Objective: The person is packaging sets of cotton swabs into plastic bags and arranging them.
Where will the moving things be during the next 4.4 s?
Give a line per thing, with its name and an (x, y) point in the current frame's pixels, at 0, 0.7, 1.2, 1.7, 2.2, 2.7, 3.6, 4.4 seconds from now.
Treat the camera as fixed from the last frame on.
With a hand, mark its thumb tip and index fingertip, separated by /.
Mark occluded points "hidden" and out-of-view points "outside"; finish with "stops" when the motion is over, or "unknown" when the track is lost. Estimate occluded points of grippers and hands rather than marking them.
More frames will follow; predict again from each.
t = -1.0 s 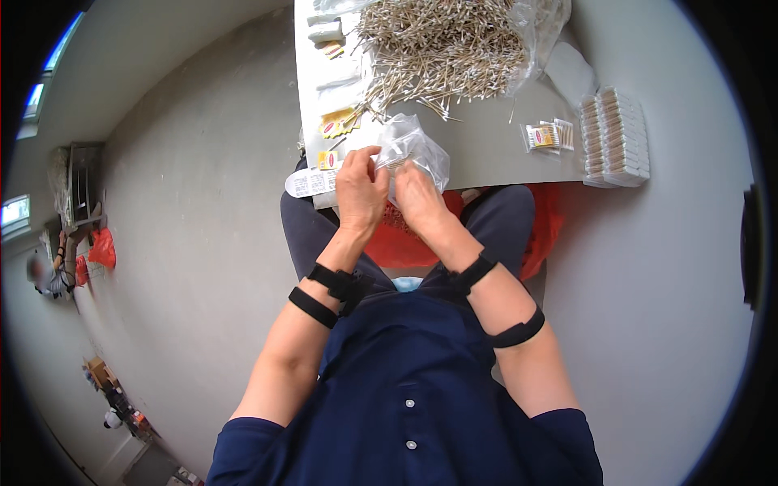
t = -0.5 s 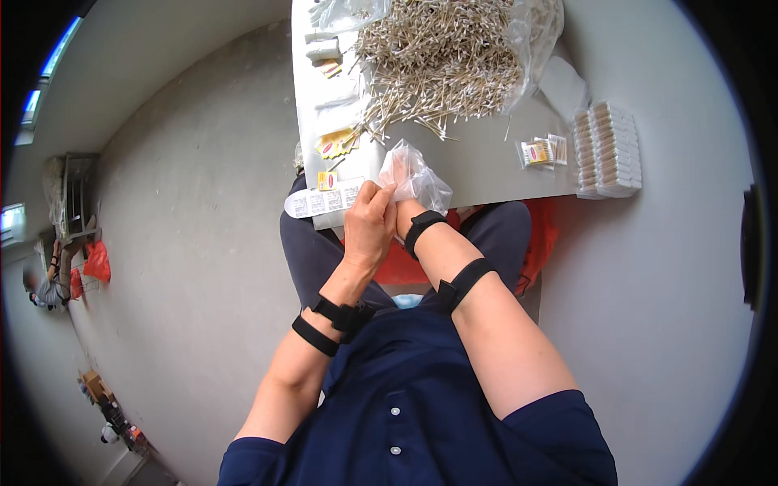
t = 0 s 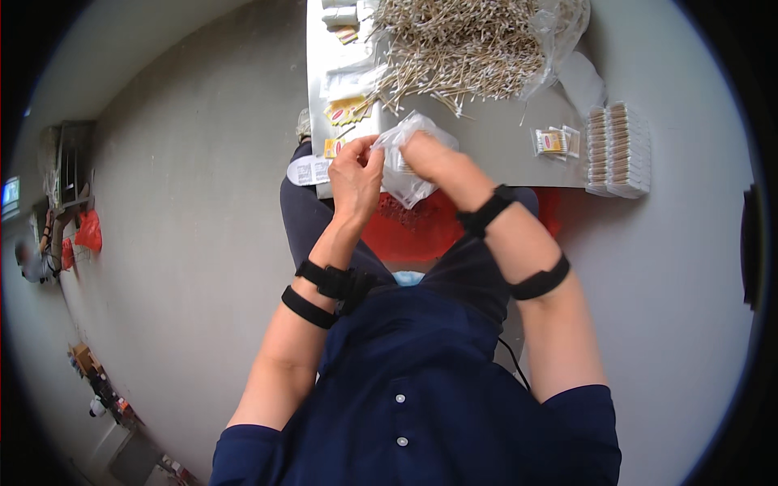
left hand: (373, 149)/(372, 142) (379, 154)/(376, 145) (381, 158)/(382, 148) (386, 162)/(387, 153) (385, 162)/(385, 152) (395, 166)/(394, 155) (383, 158)/(381, 152) (388, 161)/(387, 158)
right hand: (399, 157)/(394, 155) (405, 178)/(395, 171) (406, 157)/(404, 155) unknown

